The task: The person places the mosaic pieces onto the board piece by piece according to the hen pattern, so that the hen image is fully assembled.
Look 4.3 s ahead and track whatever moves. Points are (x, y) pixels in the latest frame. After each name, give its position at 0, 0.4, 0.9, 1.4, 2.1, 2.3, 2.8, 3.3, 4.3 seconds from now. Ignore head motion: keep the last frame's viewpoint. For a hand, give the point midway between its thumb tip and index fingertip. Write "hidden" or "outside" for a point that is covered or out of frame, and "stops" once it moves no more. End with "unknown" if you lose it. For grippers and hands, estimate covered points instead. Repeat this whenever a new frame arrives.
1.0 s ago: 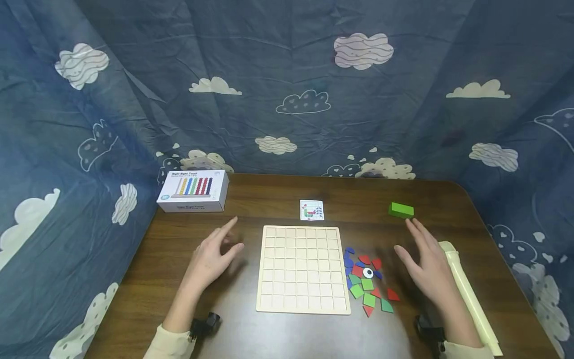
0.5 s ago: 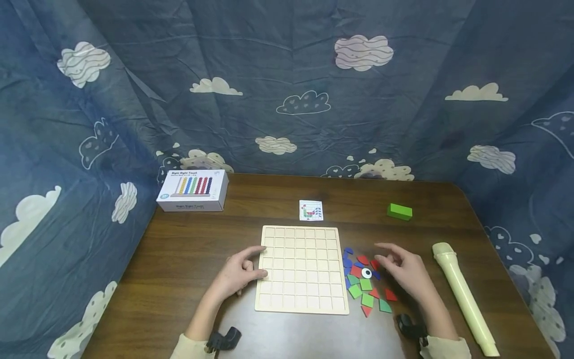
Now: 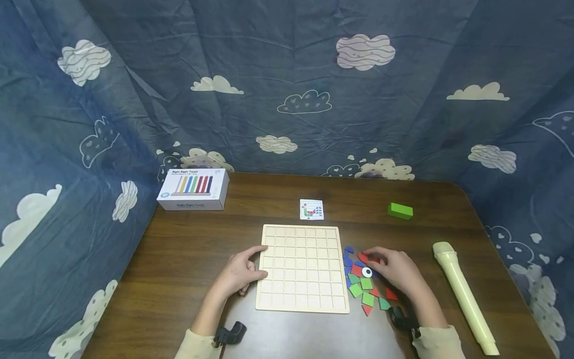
red quarter-circle tile: (363, 257) (366, 256) (363, 260) (362, 259) (362, 255) (360, 247) (286, 238) (282, 242) (283, 243)
right hand: (373, 258) (371, 255) (374, 253) (372, 256) (372, 253) (369, 246) (296, 235) (290, 240) (290, 240)

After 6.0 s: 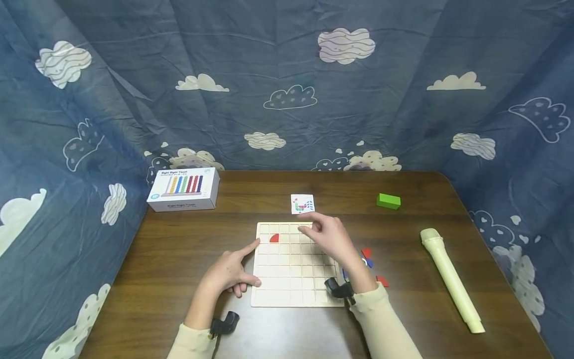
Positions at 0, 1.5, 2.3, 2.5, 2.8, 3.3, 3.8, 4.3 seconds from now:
white eye tile: (365, 262) (364, 262) (343, 241) (321, 236) (292, 244) (280, 249) (281, 247) hidden
right hand: (307, 223) (371, 261) (348, 239) (329, 236) (301, 242) (287, 245) stops

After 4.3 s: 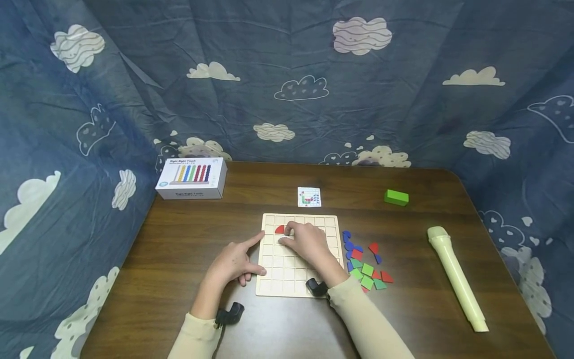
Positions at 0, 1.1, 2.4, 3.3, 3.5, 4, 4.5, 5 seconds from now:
right hand: (292, 237) (290, 240) (289, 239) (389, 256) (396, 265) (393, 265) (387, 269) (381, 271)

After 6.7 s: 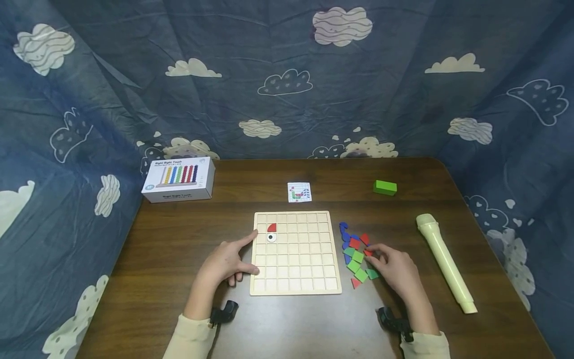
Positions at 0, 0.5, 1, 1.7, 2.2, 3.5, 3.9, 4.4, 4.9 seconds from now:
red triangle tile: (368, 253) (370, 253) (309, 230) (262, 236) stops
right hand: (374, 252) (377, 252) (318, 230) (271, 235) stops

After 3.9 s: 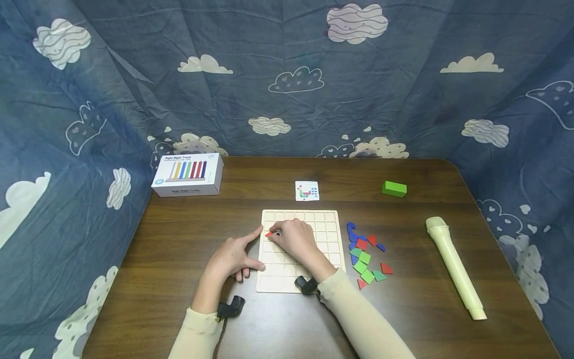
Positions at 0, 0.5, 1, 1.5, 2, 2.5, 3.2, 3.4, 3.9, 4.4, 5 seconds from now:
light green square tile: (368, 276) (368, 276) (368, 276) (368, 276) (368, 276) (368, 276) (365, 271) (367, 266) (286, 241) (280, 245) (281, 240)
right hand: (277, 233) (278, 233) (277, 233) (277, 233) (328, 227) (377, 274) (375, 272) (375, 265) (298, 240) (290, 243) (290, 238)

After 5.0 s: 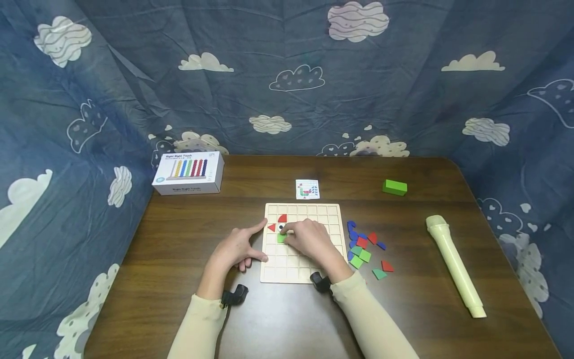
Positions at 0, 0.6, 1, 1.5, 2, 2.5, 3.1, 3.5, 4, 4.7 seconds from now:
light green square tile: (365, 255) (365, 255) (365, 255) (366, 256) (355, 245) (284, 246) stops
right hand: (291, 236) (298, 233) (372, 247) (377, 258) (367, 246) (296, 245) (293, 245) (293, 246) (291, 247) (376, 264)

